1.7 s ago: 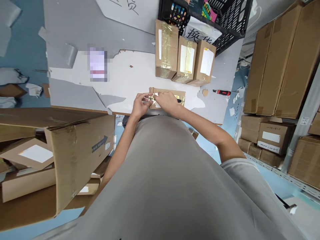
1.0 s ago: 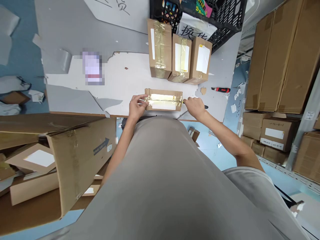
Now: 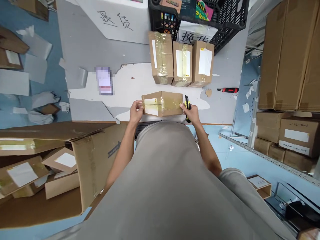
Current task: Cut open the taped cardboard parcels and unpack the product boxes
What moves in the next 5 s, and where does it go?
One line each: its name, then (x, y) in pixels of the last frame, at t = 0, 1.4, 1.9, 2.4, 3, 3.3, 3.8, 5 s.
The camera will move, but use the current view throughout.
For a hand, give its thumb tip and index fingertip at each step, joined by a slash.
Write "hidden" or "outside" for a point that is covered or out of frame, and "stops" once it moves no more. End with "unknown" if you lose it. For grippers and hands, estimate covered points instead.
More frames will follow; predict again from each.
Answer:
long taped cardboard parcel: (162, 105) (170, 103) (171, 105) (171, 105) (169, 106) (170, 106) (170, 106) (170, 103)
yellow and black utility knife: (188, 105) (163, 109) hidden hidden (186, 104) (189, 105) (189, 105) (162, 114)
left hand: (144, 107)/(142, 102) (158, 98)/(157, 96) (158, 100)/(159, 98) (157, 99)/(158, 98) (155, 112)/(153, 101) (164, 122)/(158, 110) (166, 121)/(155, 113) (167, 120)/(159, 109)
right hand: (179, 103)/(182, 108) (160, 110)/(161, 112) unknown

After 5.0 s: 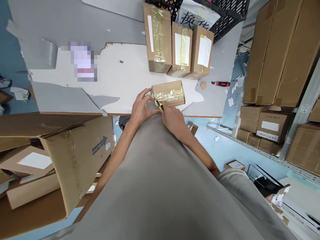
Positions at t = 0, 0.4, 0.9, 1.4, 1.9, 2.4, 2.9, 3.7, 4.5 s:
yellow and black utility knife: (160, 105) (156, 107) (159, 103) (160, 97) (185, 91) (189, 96) (189, 96) (185, 99) hidden
left hand: (165, 112)/(156, 100) (165, 112)/(157, 101) (159, 107)/(153, 100) (154, 97)/(156, 85) (155, 99)/(152, 83) (161, 92)/(153, 80) (163, 90)/(153, 83) (164, 91)/(156, 87) (163, 90)/(156, 87)
right hand: (164, 111)/(163, 108) (165, 111)/(161, 111) (164, 107)/(163, 105) (160, 100)/(160, 101) (183, 94)/(180, 93) (183, 96)/(182, 96) (182, 100)/(180, 99) (184, 105)/(181, 103) unknown

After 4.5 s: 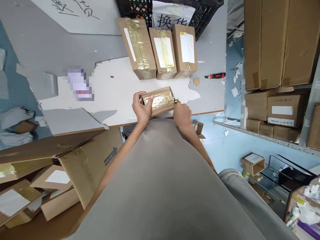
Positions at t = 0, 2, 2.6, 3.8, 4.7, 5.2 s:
long taped cardboard parcel: (158, 101) (142, 103) (141, 104) (141, 105) (149, 101) (156, 117)
green and pink product box: hidden hidden (150, 101) (150, 101) (157, 100) (160, 97)
left hand: (152, 95)/(145, 93) (131, 101)/(127, 97) (136, 115)/(127, 101) (124, 110)/(124, 109) (155, 101)/(156, 98) (151, 105)/(154, 94)

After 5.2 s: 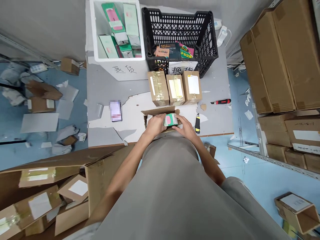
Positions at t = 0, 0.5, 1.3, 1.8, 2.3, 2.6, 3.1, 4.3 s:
green and pink product box: (170, 120) (163, 116) (159, 105) (157, 94) (162, 89) (160, 93) (161, 95) (163, 96)
left hand: (163, 126)/(166, 118) (164, 116)/(160, 99) (150, 125)/(152, 114) (159, 118)/(146, 106) (152, 116)/(146, 107) (158, 118)/(154, 109) (164, 120)/(150, 109) (148, 115)/(147, 111)
right hand: (173, 126)/(172, 116) (169, 109)/(167, 96) (168, 87)/(160, 76) (151, 84)/(162, 61) (164, 72)/(169, 57) (165, 76)/(166, 60) (161, 76)/(168, 59) (171, 79)/(174, 72)

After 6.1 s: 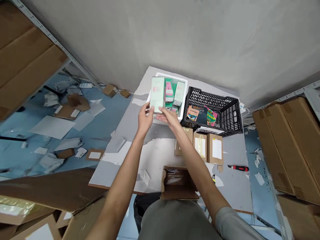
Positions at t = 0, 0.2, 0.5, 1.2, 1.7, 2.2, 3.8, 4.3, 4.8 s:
long taped cardboard parcel: (178, 183) (178, 183) (178, 183) (178, 183) (178, 183) (178, 183) (182, 213) outside outside
clear plastic packing scrap: (145, 177) (145, 177) (145, 177) (144, 177) (152, 175) (155, 177) hidden hidden hidden
left hand: (153, 106)/(151, 102) (155, 96)/(153, 94) (154, 111)/(153, 106) (151, 178)/(144, 171) (149, 174)/(150, 170) (155, 178)/(156, 174) (173, 201)/(173, 200) outside outside
right hand: (156, 104)/(159, 110) (158, 99)/(157, 102) (162, 123)/(164, 123) (202, 179)/(201, 172) (207, 184)/(205, 177) (209, 185)/(206, 178) (197, 227)/(193, 224) outside outside

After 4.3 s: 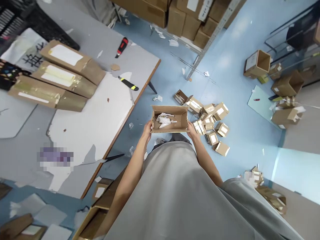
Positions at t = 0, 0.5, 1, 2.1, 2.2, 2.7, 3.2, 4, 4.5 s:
long taped cardboard parcel: (170, 119) (212, 124) (242, 135) hidden hidden hidden hidden hidden hidden
small taped cardboard parcel with white label: (65, 80) (65, 80) (65, 80) (65, 80) (65, 80) (65, 80) (66, 83) (101, 94) (109, 113)
left hand: (154, 119)/(155, 123) (200, 115)/(198, 119) (234, 121)/(231, 123) (127, 116)/(129, 116) (116, 116)/(119, 117) (74, 94)/(83, 99) (68, 93)/(78, 98) (76, 116)/(86, 117) (101, 127)/(92, 120)
right hand: (183, 118)/(181, 121) (218, 130)/(213, 128) (241, 150)/(236, 147) (156, 99)/(157, 99) (144, 99)/(146, 99) (80, 74)/(84, 71) (72, 94)/(64, 81) (109, 107)/(99, 91) (125, 113)/(104, 107)

